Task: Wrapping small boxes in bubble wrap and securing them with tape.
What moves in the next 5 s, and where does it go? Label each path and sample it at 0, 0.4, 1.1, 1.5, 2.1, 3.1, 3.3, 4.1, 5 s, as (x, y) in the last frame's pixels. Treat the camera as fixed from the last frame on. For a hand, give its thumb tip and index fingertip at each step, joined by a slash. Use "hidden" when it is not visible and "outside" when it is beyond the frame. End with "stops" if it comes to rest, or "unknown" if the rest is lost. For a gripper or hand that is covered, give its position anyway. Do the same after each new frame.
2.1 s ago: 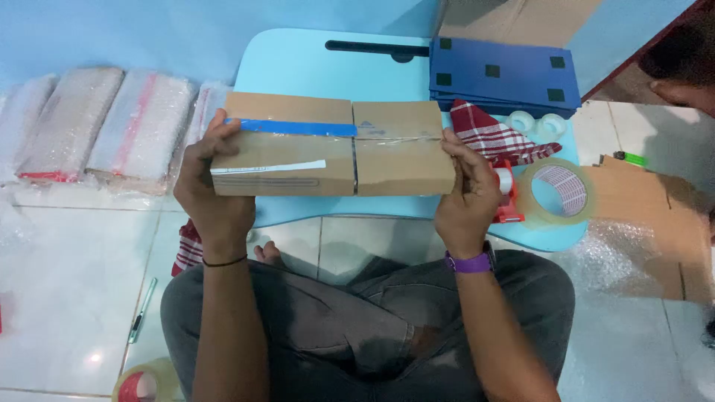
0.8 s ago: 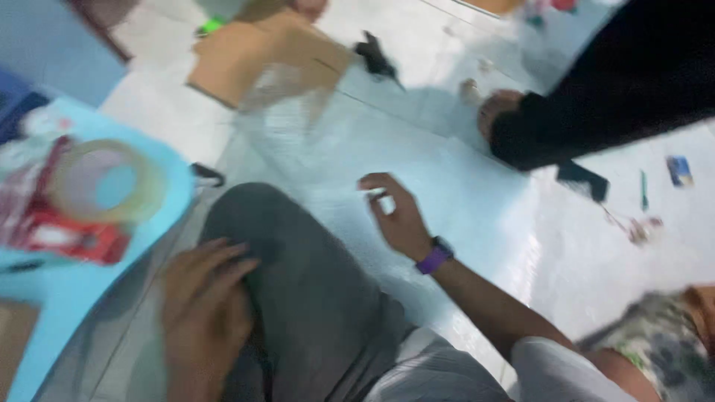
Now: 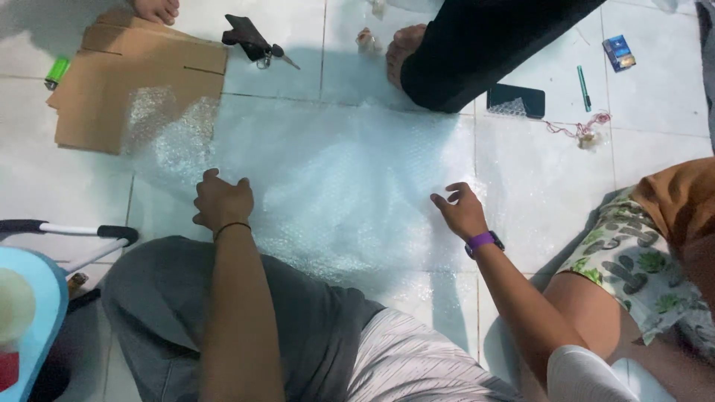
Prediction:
clear bubble wrap sheet: (341, 184) (341, 182) (334, 187) (349, 183) (347, 191) (315, 128) (343, 138) (385, 168) (143, 287)
left hand: (242, 181)/(214, 173) (204, 171)/(207, 167) (192, 165)/(200, 158) (190, 158)/(200, 153) (206, 161)/(219, 166) (34, 65)/(62, 48) (68, 86)/(82, 115) (256, 187)/(260, 191) outside
right hand: (433, 197)/(449, 190) (450, 210)/(476, 201) (450, 206)/(461, 204) (491, 190)/(497, 192) (465, 213)/(463, 211) (523, 147)/(512, 127) (531, 153)/(523, 135) (506, 193)/(507, 188) (464, 199)/(468, 180)

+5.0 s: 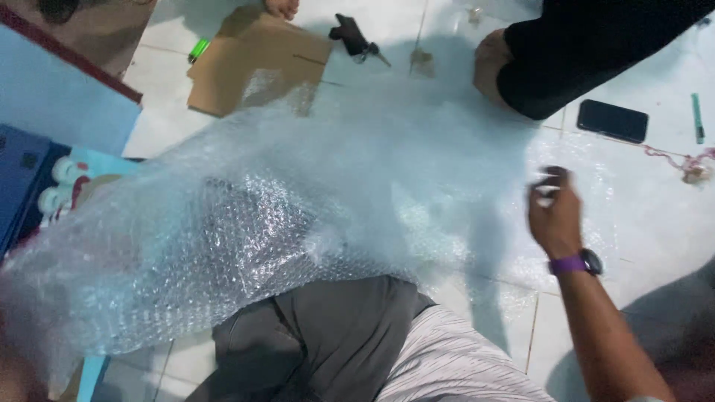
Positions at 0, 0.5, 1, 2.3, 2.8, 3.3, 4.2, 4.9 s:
clear bubble wrap sheet: (229, 223) (260, 284) (302, 279) outside outside outside outside outside
left hand: (42, 286)/(61, 281) outside/(168, 386) (226, 334)/(235, 330) outside unknown
right hand: (534, 190)/(542, 170) (370, 212)/(360, 203) (441, 221)/(436, 223) (265, 115)/(259, 123) (113, 102)/(88, 82) outside (146, 307)/(92, 291) unknown

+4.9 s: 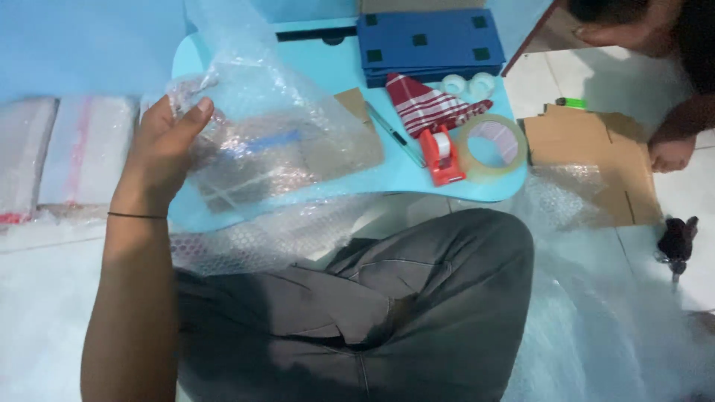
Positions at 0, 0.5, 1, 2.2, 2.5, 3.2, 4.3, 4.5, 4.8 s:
clear bubble wrap sheet: (274, 145) (259, 170) (268, 243) (261, 116) (274, 99) (260, 85) (255, 103) (245, 95) (235, 90)
left hand: (207, 105)/(213, 107) (228, 224)/(160, 128) (104, 249)/(122, 185) (95, 8)/(143, 9) (123, 14)/outside outside (270, 193)/(277, 160) (253, 158)/(265, 141) (238, 131)/(261, 119)

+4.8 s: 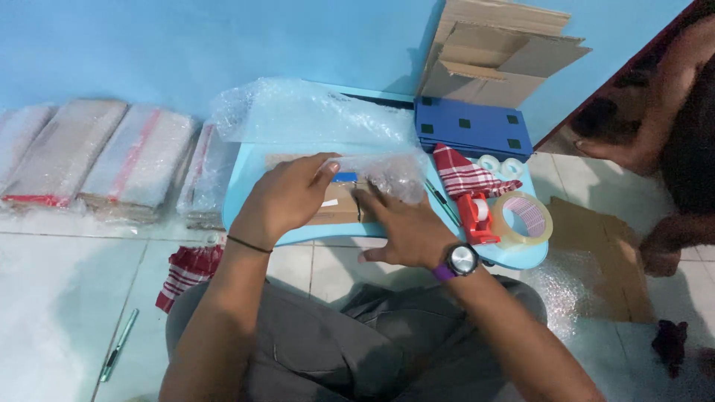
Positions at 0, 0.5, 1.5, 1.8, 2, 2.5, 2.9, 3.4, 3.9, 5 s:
flat cardboard box with blue tape stripe: (344, 192) (354, 248) (337, 196) (338, 201) (344, 205) (348, 202) (350, 205) (348, 207) (339, 218) (338, 209)
clear bubble wrap sheet: (324, 128) (319, 150) (318, 130) (318, 130) (321, 124) (329, 104) (343, 108) (358, 112) (341, 122) (336, 118)
left hand: (327, 161)/(340, 156) (342, 199)/(341, 178) (274, 125)/(282, 94) (275, 116)/(241, 48) (260, 58)/(250, 49) (289, 32)/(276, 6) (337, 56)/(329, 18) (343, 174)/(346, 147) (314, 139)/(307, 116) (251, 165)/(270, 158)
right hand: (364, 248)/(358, 186) (405, 277)/(376, 254) (378, 209)/(354, 199) (382, 217)/(355, 201) (383, 224)/(360, 206) (380, 235)/(365, 212) (382, 236)/(364, 210) (380, 251)/(360, 211) (383, 249)/(356, 228) (367, 256)/(362, 178)

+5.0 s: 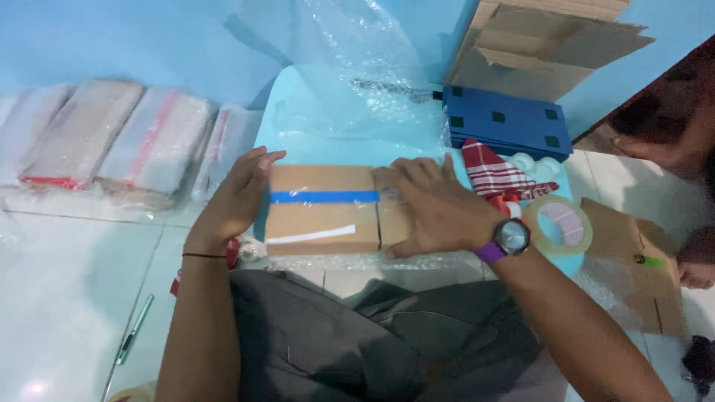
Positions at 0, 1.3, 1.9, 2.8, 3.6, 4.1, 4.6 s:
clear bubble wrap sheet: (357, 112) (364, 123) (367, 125) (372, 120) (374, 119) (380, 118) (371, 124)
left hand: (265, 161)/(286, 152) (332, 249)/(328, 243) (323, 229)/(320, 220) (363, 265)/(381, 236) (358, 248)/(365, 222) (367, 238)/(366, 219) (365, 244)/(367, 223)
right hand: (386, 261)/(383, 177) (414, 248)/(406, 235) (418, 227)/(426, 230) (390, 251)/(387, 227) (402, 288)/(392, 281) (387, 288)/(383, 278) (395, 281)/(391, 280)

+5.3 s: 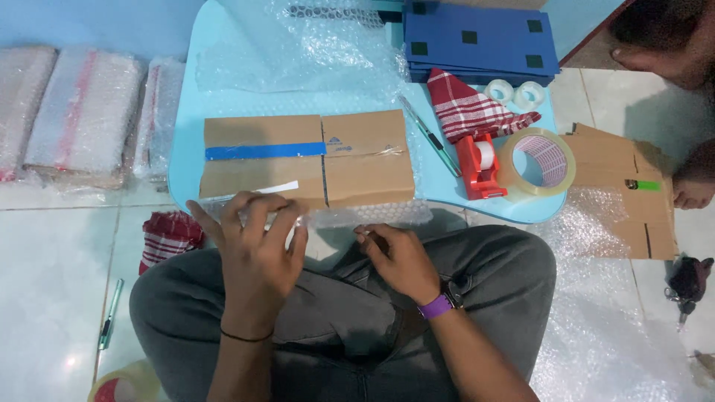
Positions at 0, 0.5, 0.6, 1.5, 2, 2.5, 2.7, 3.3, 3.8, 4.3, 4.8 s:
clear bubble wrap sheet: (302, 69) (299, 71) (299, 70) (301, 67) (304, 65) (298, 51) stops
small strip of clear tape: hidden hidden hidden hidden hidden hidden hidden hidden (479, 210) (476, 205) (479, 226)
left hand: (304, 221)/(302, 209) (301, 241)/(308, 232) (303, 239)/(309, 226) (294, 189)/(300, 176) (320, 203)/(316, 189) (463, 209)/(498, 122) (468, 203)/(495, 127) (474, 211)/(493, 146) (470, 212)/(493, 147) (475, 214)/(489, 148) (463, 222)/(496, 131)
right hand: (363, 236)/(357, 234) (360, 240)/(354, 237) (361, 240)/(352, 231) (458, 200)/(456, 185) (514, 201)/(520, 190) (506, 187)/(501, 191) (498, 189)/(493, 190) (491, 188)/(489, 199) (487, 211)/(477, 225) (482, 204)/(472, 215) (491, 230)/(478, 236)

